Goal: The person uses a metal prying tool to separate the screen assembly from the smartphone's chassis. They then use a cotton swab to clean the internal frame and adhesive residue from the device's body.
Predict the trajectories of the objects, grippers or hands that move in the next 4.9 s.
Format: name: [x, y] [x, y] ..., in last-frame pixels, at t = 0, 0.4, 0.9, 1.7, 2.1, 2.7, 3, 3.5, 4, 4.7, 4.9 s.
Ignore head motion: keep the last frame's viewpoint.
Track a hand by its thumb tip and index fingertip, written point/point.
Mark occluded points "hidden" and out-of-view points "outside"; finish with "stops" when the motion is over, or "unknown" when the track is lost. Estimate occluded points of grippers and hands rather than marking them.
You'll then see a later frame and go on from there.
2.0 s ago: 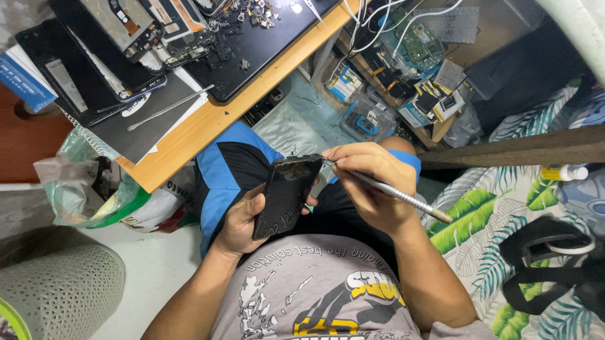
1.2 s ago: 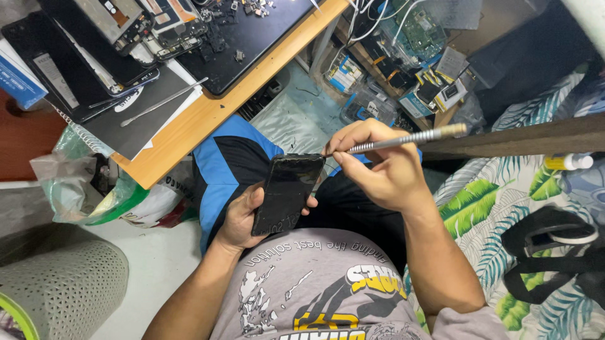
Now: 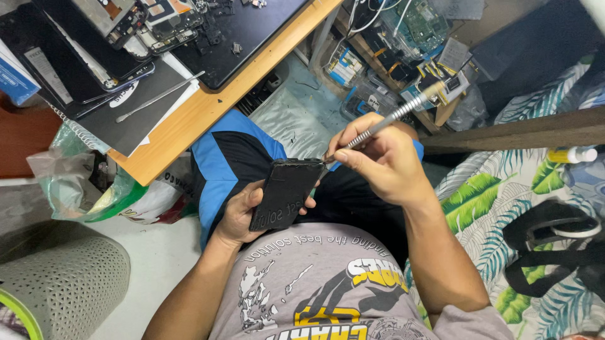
black smartphone: [286, 195] [285, 195] [284, 194] [288, 199] [292, 205] [292, 192] [277, 187] [263, 190] [267, 190] [270, 194] [271, 195]
metal prying tool: [385, 123] [374, 115] [379, 119] [382, 178] [396, 142] [391, 144] [378, 167] [350, 156] [345, 130] [352, 157] [349, 161]
left hand: [254, 191]/[302, 180] [253, 190]/[301, 181] [257, 186]/[280, 178] [261, 196]/[281, 189] [265, 199]/[275, 209] [318, 215]/[262, 153] [290, 197]/[254, 153] [281, 194]/[266, 170] [291, 198]/[261, 159] stops
right hand: [341, 155]/[346, 142] [338, 154]/[338, 133] [338, 156]/[341, 136] [334, 167]/[344, 161] [346, 167]/[354, 153] [338, 176]/[345, 159] [321, 183]/[327, 171] [304, 179]/[307, 167] [299, 163]/[304, 150] [302, 167]/[308, 158] [298, 169]/[304, 160]

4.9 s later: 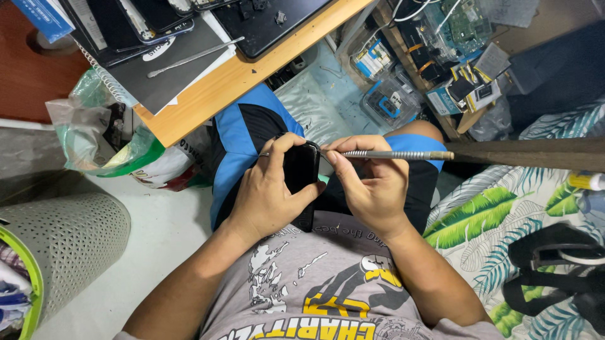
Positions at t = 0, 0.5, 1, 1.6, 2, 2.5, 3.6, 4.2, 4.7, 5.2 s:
metal prying tool: [387, 154] [374, 169] [372, 159] [373, 166] [370, 168] [374, 156] [363, 170] [362, 174] [360, 177] [359, 178]
left hand: [318, 185]/[297, 138] [318, 184]/[296, 140] [315, 183]/[295, 138] [316, 186]/[295, 135] [318, 189]/[298, 137] [314, 167]/[295, 138] [314, 148]/[295, 143] [312, 145]/[294, 139] stops
right hand: [333, 155]/[341, 147] [327, 156]/[335, 151] [326, 161]/[330, 156] [325, 168]/[329, 164] [325, 172]/[329, 168] [330, 167]/[332, 161] [322, 180]/[325, 176] [320, 186]/[325, 182] [319, 188]/[324, 185] [319, 190]/[322, 187]

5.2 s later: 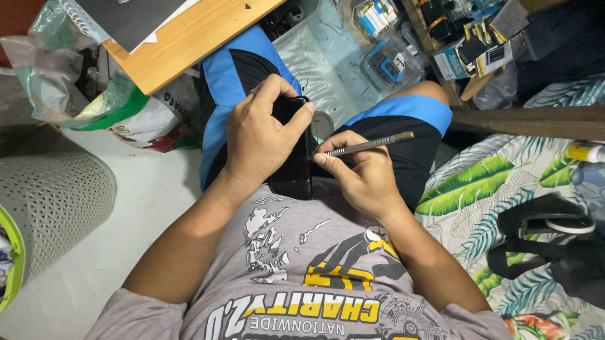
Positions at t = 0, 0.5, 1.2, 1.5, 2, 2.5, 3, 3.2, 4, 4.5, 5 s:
black smartphone: [293, 151] [292, 149] [291, 149] [291, 148] [291, 146] [291, 144] stops
left hand: [309, 105]/[290, 98] [306, 102]/[286, 96] [304, 102]/[282, 96] [307, 101]/[284, 94] [307, 99]/[286, 92] [303, 97]/[282, 89] [301, 95]/[283, 88] [300, 94]/[281, 89] [296, 92]/[278, 87] stops

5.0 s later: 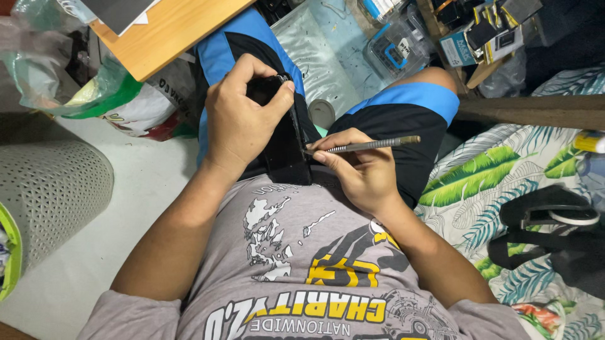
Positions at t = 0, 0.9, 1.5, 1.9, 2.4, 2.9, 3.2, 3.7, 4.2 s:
black smartphone: [285, 132] [286, 134] [287, 134] [296, 141] [321, 135] [333, 142] [344, 144] [338, 117] [326, 66]
metal prying tool: [362, 146] [340, 111] [342, 116] [423, 102] [430, 120] [442, 127] [484, 115] [399, 117] [399, 148]
left hand: [290, 81]/[270, 78] [295, 85]/[274, 80] [294, 85]/[277, 79] [312, 110]/[295, 88] [350, 160]/[313, 72] [363, 170]/[339, 102] [366, 173]/[350, 100] [343, 155]/[375, 125] [340, 137]/[371, 119]
right hand: [320, 155]/[322, 148] [315, 148]/[314, 143] [314, 151]/[316, 148] [365, 117]/[370, 107] [357, 124]/[365, 114] [369, 134]/[379, 124] [401, 116]/[411, 108] [375, 130]/[363, 118] [357, 136]/[362, 119]

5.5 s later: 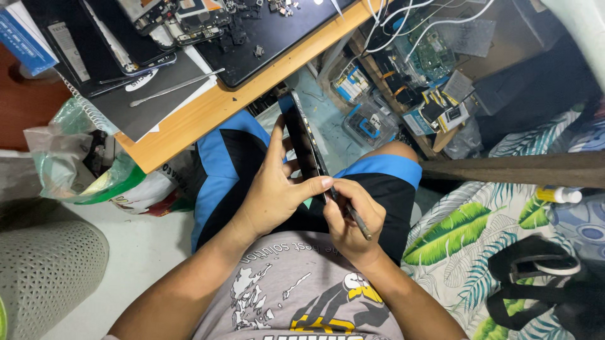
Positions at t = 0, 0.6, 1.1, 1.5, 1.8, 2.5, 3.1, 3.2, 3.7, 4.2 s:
metal prying tool: [354, 213] [354, 210] [357, 209] [358, 209] [357, 208] [412, 179] [372, 199] [371, 200] [364, 202] [371, 204]
left hand: [329, 183]/[285, 112] [325, 183]/[283, 114] [324, 185]/[281, 114] [322, 187]/[282, 116] [322, 186]/[282, 117] [325, 183]/[269, 120] [330, 186]/[274, 124] [330, 187]/[275, 124] [329, 189]/[275, 123] [332, 198]/[286, 130]
right hand: [331, 195]/[334, 184] [326, 192]/[330, 184] [325, 193]/[329, 185] [325, 194]/[327, 185] [325, 194]/[327, 185] [382, 165]/[364, 158] [346, 175]/[347, 169] [345, 175]/[347, 168] [337, 178]/[340, 168] [343, 173]/[345, 166]

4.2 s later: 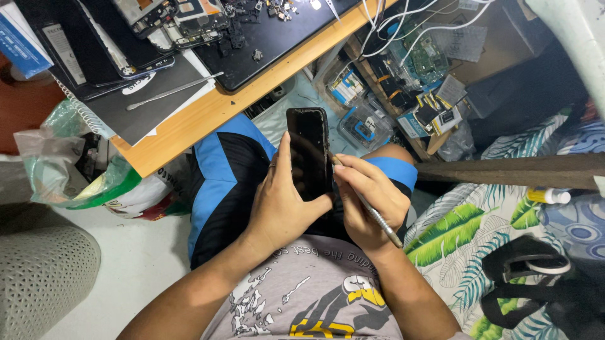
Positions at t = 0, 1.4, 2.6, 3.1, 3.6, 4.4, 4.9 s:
black smartphone: [310, 155] [311, 160] [315, 165] [315, 168] [317, 169] [312, 169] [314, 164]
metal prying tool: [367, 203] [377, 203] [371, 205] [388, 184] [390, 176] hidden hidden
left hand: [328, 198]/[282, 131] [325, 202]/[283, 133] [327, 208]/[287, 135] [326, 213]/[292, 136] [323, 214]/[297, 136] [322, 201]/[312, 152] [321, 193]/[322, 152]
right hand: [339, 173]/[341, 166] [349, 174]/[354, 169] [345, 170]/[352, 166] [354, 176]/[357, 167] [358, 170]/[359, 161] unknown

